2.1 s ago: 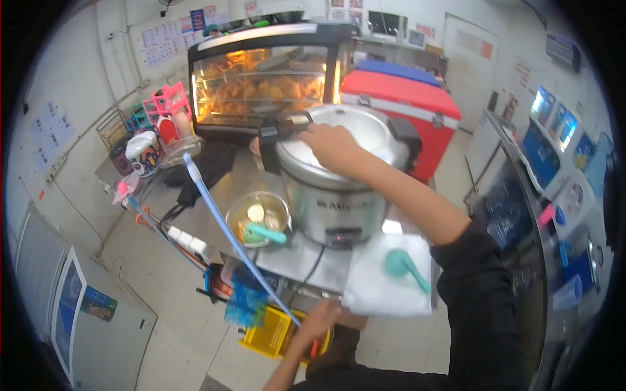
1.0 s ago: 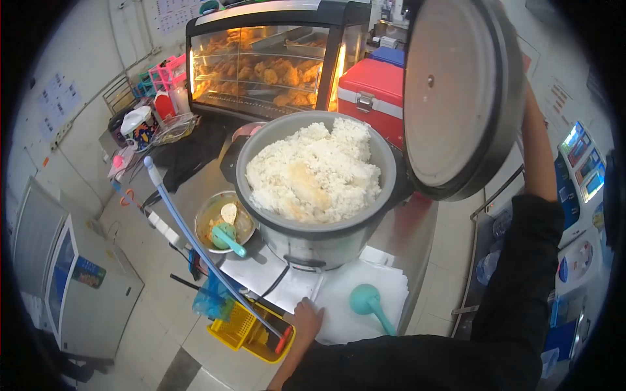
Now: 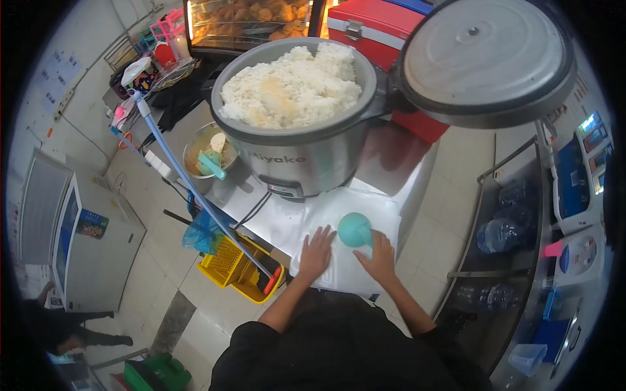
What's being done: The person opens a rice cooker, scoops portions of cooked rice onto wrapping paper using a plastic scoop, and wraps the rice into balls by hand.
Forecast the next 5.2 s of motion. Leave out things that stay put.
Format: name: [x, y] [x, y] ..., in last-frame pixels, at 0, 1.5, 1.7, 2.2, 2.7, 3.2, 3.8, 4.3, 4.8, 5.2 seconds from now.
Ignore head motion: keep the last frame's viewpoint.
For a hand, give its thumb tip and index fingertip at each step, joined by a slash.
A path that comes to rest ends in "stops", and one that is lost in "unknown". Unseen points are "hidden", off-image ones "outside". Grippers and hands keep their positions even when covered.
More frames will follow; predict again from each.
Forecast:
teal plastic rice scoop: [356, 231] [296, 63] [311, 52] [347, 43] [314, 54] [325, 53] [454, 287] [438, 372] [424, 357] [449, 334]
white wrapping paper sheet: [347, 242] [347, 242] [347, 242] [347, 242] [347, 242] [347, 242] [347, 242] [347, 242] [409, 241] [406, 312]
left hand: [329, 250]/[333, 232] [219, 67]/[229, 71] [219, 67]/[228, 72] [221, 68]/[231, 72] [219, 68]/[230, 70] [207, 66]/[207, 61] [376, 250]/[387, 232] [460, 275]/[466, 268] [427, 260]/[423, 262] [428, 317]/[428, 315]
right hand: [362, 248]/[372, 232] [289, 60]/[286, 46] [300, 52]/[304, 35] [334, 45]/[339, 25] [311, 54]/[307, 37] [312, 30]/[326, 25] [473, 296]/[466, 287] [455, 375]/[451, 371] [430, 353]/[425, 351] [465, 335]/[460, 333]

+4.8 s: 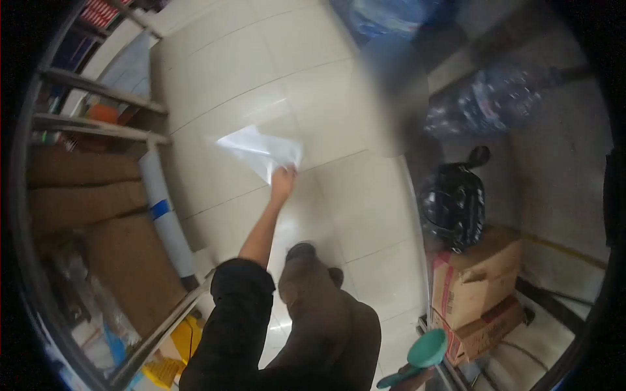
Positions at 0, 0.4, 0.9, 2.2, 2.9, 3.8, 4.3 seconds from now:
teal plastic rice scoop: [425, 351] outside hidden hidden hidden [36, 295] hidden
white wrapping paper sheet: [262, 152] [276, 379] outside [83, 369] [84, 362] [72, 326] [70, 337]
stack of white wrapping papers: [83, 366] [83, 366] [83, 366] [83, 366] [83, 366] [75, 334] [73, 342]
left hand: [292, 165]/[292, 174] outside unknown
right hand: [425, 359]/[413, 359] outside unknown

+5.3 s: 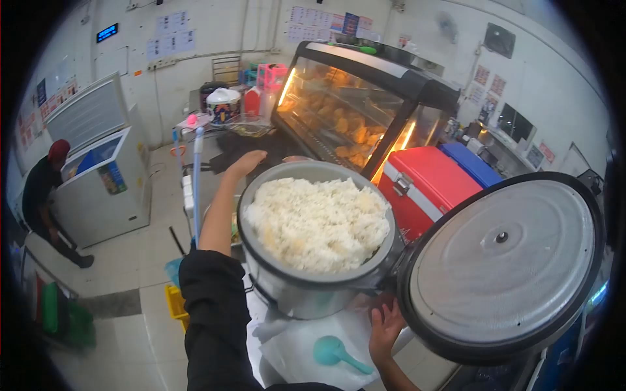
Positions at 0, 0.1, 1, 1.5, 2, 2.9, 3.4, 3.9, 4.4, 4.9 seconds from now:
silver rice cooker: [318, 246] [317, 242] [310, 250] [298, 248] [296, 251] [297, 243] stops
teal plastic rice scoop: [333, 352] [333, 352] [333, 352] [333, 352] [333, 352] [371, 288] [297, 205] [280, 214] [283, 234] [301, 170]
left hand: [265, 154]/[268, 156] [272, 155]/[276, 157] [236, 179]/[240, 177] [201, 211]/[205, 205] [198, 231]/[196, 224] [329, 378]/[320, 365] [197, 245]/[193, 231] [202, 220]/[206, 210] [201, 219]/[206, 209] unknown
right hand: [371, 313]/[401, 297] [371, 310]/[400, 295] [388, 279]/[397, 271] [389, 234]/[386, 222] [379, 231]/[381, 222] [400, 276]/[393, 255] [317, 193]/[306, 191] [286, 198]/[298, 212] [280, 216]/[303, 228] [309, 168]/[323, 179]

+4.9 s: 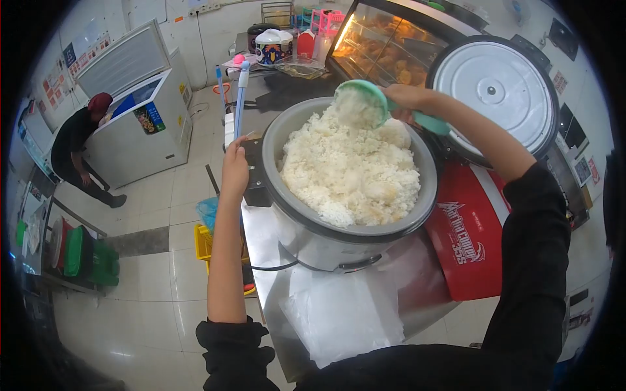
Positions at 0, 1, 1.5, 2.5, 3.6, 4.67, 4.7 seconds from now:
teal plastic rice scoop: [363, 104] [346, 161] [356, 160] [340, 141] [335, 172] [401, 295] [390, 301]
ball of cooked rice: hidden hidden hidden hidden [334, 177] [395, 291] [384, 297]
right hand: [374, 102]/[388, 116] [346, 133]/[365, 143] [369, 159]/[389, 164] [353, 124]/[354, 119] [344, 161]/[365, 169] [400, 296]/[396, 308] [392, 303]/[389, 314]

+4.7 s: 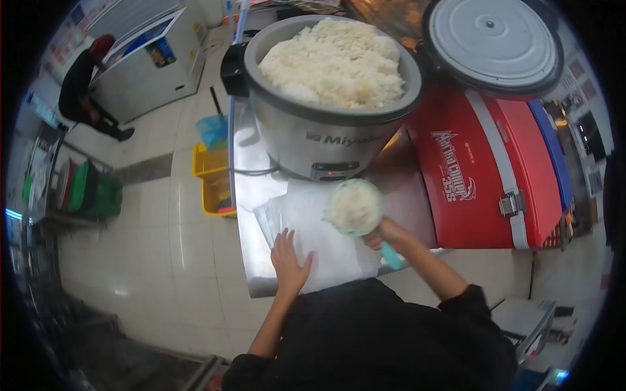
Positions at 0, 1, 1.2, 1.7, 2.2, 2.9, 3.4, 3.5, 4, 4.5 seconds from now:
teal plastic rice scoop: [357, 208] [317, 235] [312, 229] [323, 168] [385, 110] stops
white wrapping paper sheet: [331, 237] [331, 237] [331, 237] [331, 237] [331, 237] [321, 239] [326, 251] [327, 251] [322, 251] [320, 250]
ball of cooked rice: [354, 207] hidden hidden [318, 238] [318, 238] [318, 238] [326, 258] [326, 260] [320, 253] [320, 253]
right hand: [363, 217]/[357, 228] [331, 247]/[335, 236] [320, 247]/[327, 232] [350, 183]/[355, 151] [338, 243]/[332, 239] [343, 272]/[342, 265] [353, 290]/[348, 288] [365, 286]/[359, 283] [361, 242]/[362, 247] [318, 230]/[318, 214]

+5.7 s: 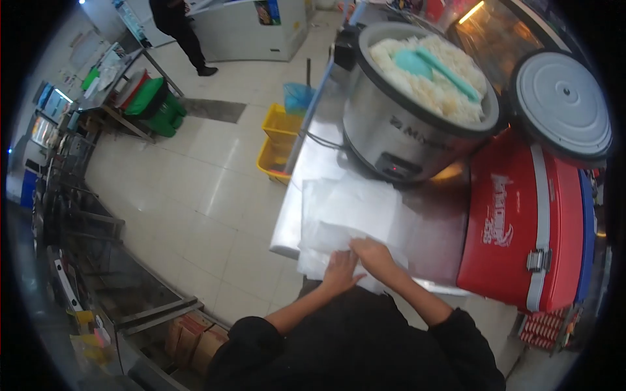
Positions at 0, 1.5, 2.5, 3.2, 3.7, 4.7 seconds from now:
white wrapping paper sheet: [344, 239] [357, 240] [361, 239] [378, 241] [431, 265] [434, 267]
ball of cooked rice: hidden [356, 240] [361, 239] [376, 241] [431, 265] [434, 267]
white wrapping paper sheet: [360, 215] [360, 215] [360, 215] [360, 215] [360, 215] [371, 226]
left hand: [365, 275]/[353, 249] [339, 242]/[338, 241] [345, 244]/[348, 220] [362, 244]/[368, 230] [362, 233]/[350, 209] [346, 218]/[340, 219]
right hand: [358, 253]/[353, 245] [374, 252]/[375, 247] [373, 247]/[376, 233] [377, 250]/[388, 226] [437, 262]/[441, 263] [397, 240]/[414, 238]

